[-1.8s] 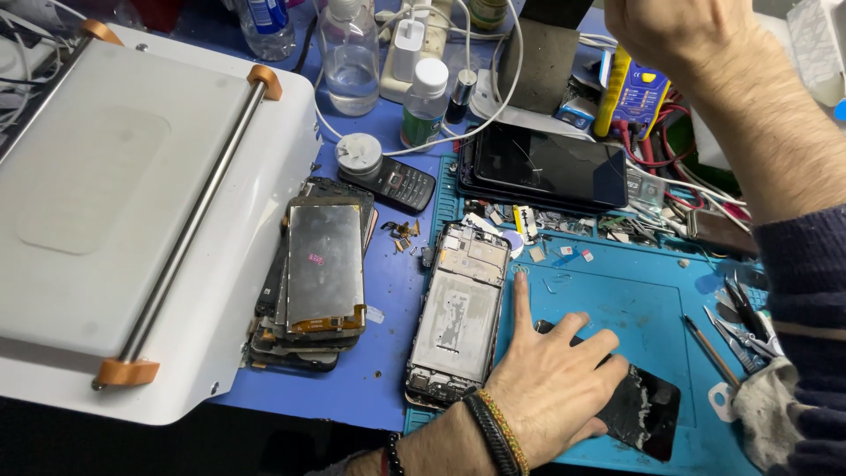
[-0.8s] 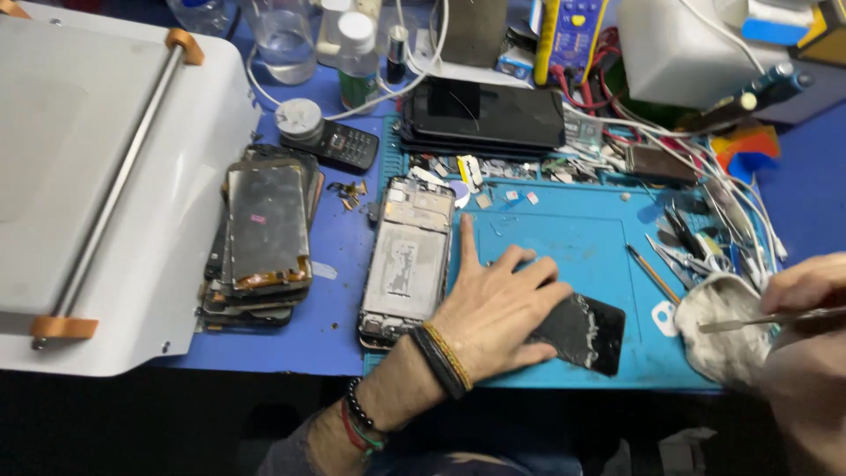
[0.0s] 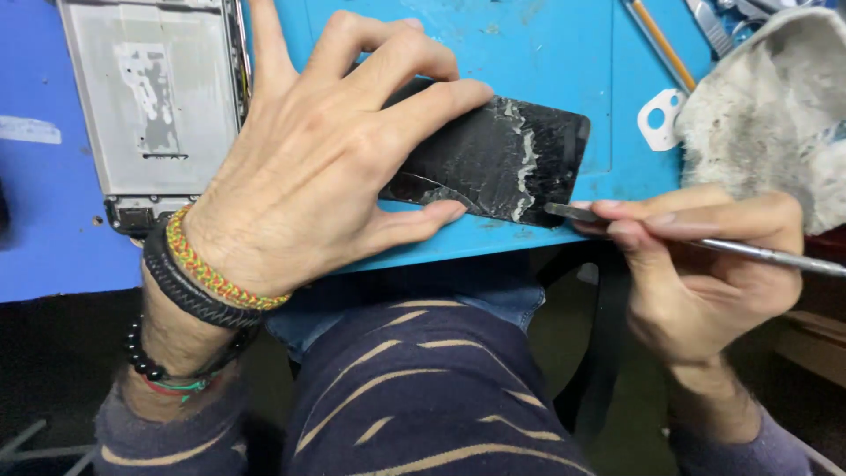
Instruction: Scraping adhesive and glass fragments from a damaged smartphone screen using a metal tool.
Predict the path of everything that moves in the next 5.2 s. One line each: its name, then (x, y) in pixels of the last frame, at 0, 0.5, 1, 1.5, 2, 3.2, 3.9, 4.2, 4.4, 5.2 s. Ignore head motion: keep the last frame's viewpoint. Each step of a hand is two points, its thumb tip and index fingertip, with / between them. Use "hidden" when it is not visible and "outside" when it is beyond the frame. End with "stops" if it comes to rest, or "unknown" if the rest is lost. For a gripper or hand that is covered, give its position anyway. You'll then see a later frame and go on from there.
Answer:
thin metal scraper tool: (720, 246) (715, 245) (684, 245) (676, 246) (680, 253) (705, 246) (692, 245) (693, 247) (694, 240) (691, 251)
left hand: (449, 217)/(477, 98) (451, 207)/(470, 107) (449, 209)/(461, 110) (453, 207)/(459, 113) (458, 202)/(467, 109) (449, 210)/(466, 102) stops
right hand: (639, 209)/(692, 214) (610, 205)/(664, 223) (598, 206)/(652, 223) (593, 206)/(649, 224) (597, 207)/(656, 228) (601, 198)/(655, 219) (596, 202)/(651, 222) (595, 202)/(653, 218) (594, 201)/(651, 225) (590, 204)/(646, 228)

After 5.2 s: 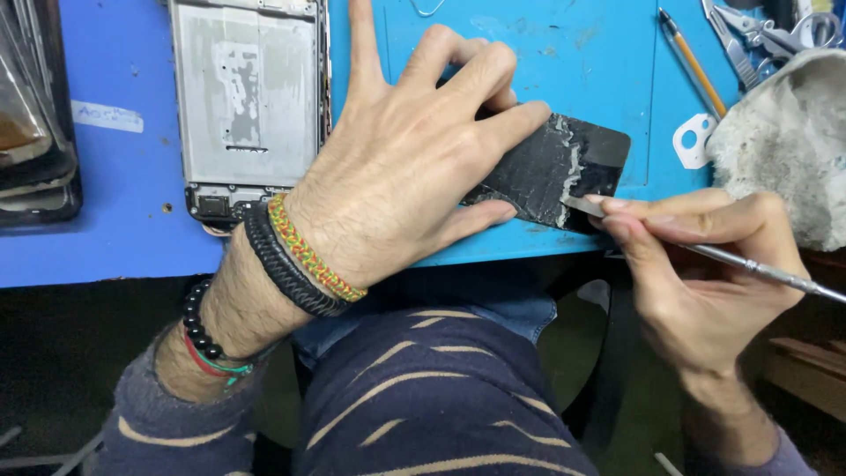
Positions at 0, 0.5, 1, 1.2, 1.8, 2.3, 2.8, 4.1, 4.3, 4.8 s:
thin metal scraper tool: (723, 257) (722, 252) (726, 244) (713, 252) (723, 255) (718, 260) (713, 266) (714, 271) (722, 268) (726, 267)

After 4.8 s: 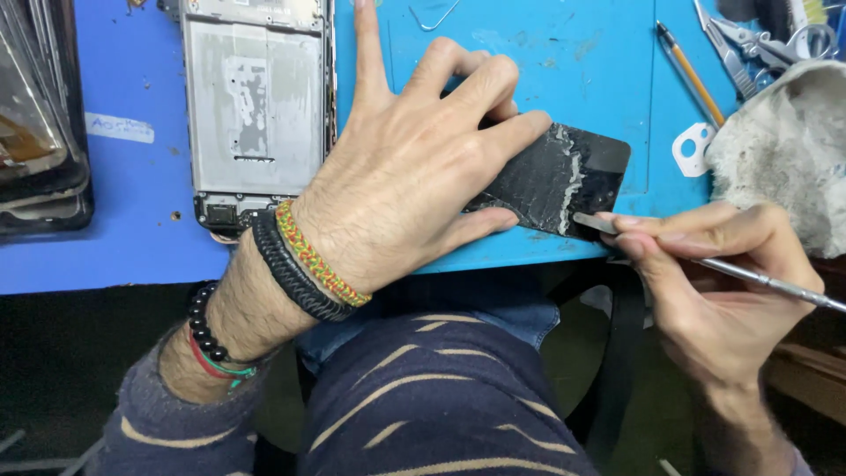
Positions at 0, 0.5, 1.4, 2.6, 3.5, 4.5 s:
thin metal scraper tool: (730, 268) (732, 270) (726, 274) (721, 276) stops
right hand: (634, 225)/(683, 242) (635, 225)/(687, 240) (634, 231)/(684, 246) (628, 237)/(679, 249) (623, 241)/(671, 254) (623, 241)/(677, 255)

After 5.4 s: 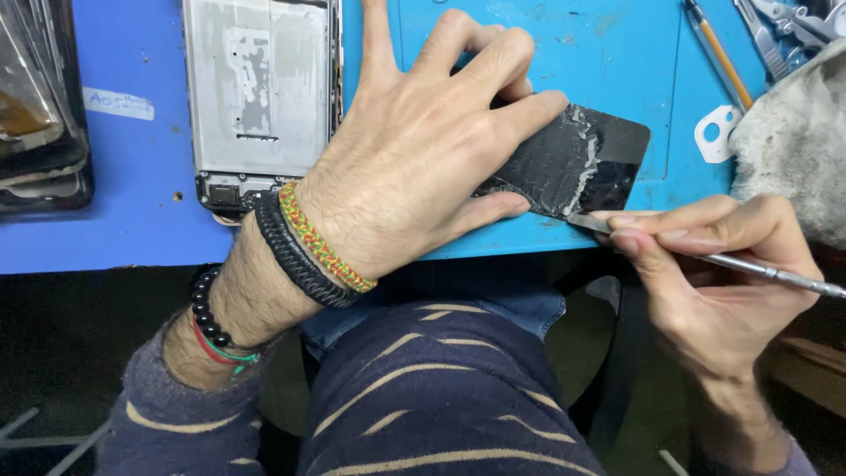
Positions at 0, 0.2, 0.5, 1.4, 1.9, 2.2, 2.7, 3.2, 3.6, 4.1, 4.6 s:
thin metal scraper tool: (728, 262) (731, 266) (724, 263) (724, 271) (716, 274) (720, 275) (714, 267) (721, 265) (733, 279) (732, 283) (738, 286)
right hand: (642, 227)/(695, 249) (644, 228)/(700, 250) (639, 229)/(693, 251) (633, 233)/(688, 256) (632, 236)/(684, 261) (629, 236)/(682, 258) (624, 229)/(678, 255) (629, 227)/(683, 245) (634, 228)/(685, 245) (627, 230)/(679, 248) (633, 231)/(685, 251)

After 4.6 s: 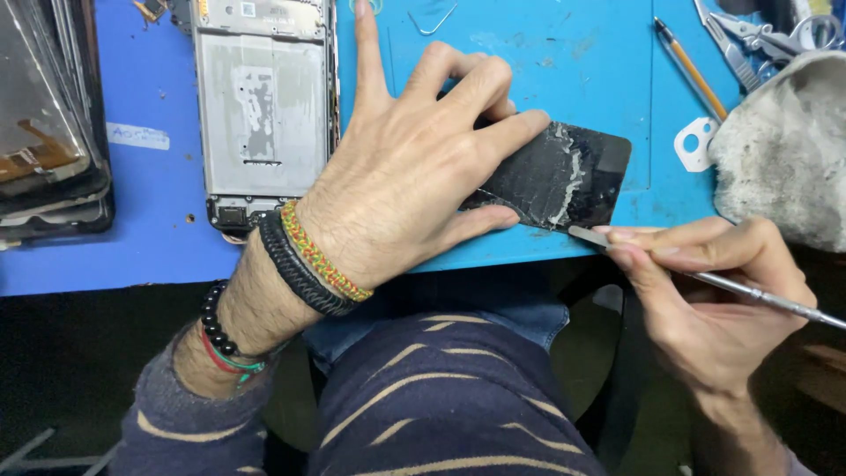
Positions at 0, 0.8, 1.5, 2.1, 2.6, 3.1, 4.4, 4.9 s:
thin metal scraper tool: (723, 283) (706, 290) (693, 284) (701, 292) (745, 264) (755, 254) (713, 256) (680, 261)
left hand: (503, 216)/(537, 115) (504, 219)/(540, 113) (503, 240)/(541, 131) (499, 248)/(534, 137) (507, 253)/(542, 144) (504, 223)/(539, 120) (499, 208)/(532, 103) (493, 240)/(524, 135)
right hand: (621, 233)/(671, 250) (611, 240)/(664, 258) (602, 241)/(639, 265) (605, 241)/(640, 266) (647, 232)/(704, 211) (644, 228)/(682, 232) (624, 223)/(675, 238) (608, 224)/(640, 241)

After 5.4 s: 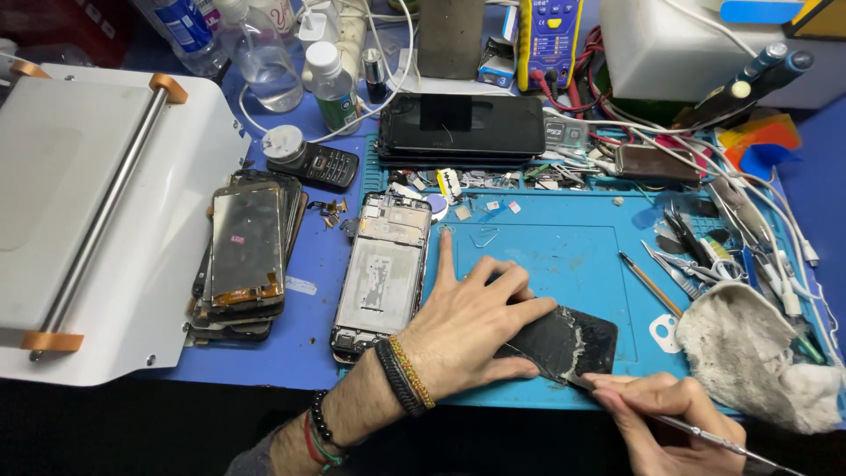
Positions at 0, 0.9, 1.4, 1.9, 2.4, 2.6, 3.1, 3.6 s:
thin metal scraper tool: (679, 424) (702, 420) (679, 406) (673, 403) (675, 401) (681, 407) (676, 407) (682, 412)
left hand: (531, 379)/(551, 308) (530, 372)/(549, 301) (522, 358)/(543, 293) stops
right hand: (612, 384)/(639, 404) (622, 387)/(649, 396) (612, 371)/(648, 383) (609, 368)/(643, 383) (610, 366)/(647, 384) (614, 369)/(652, 390) stops

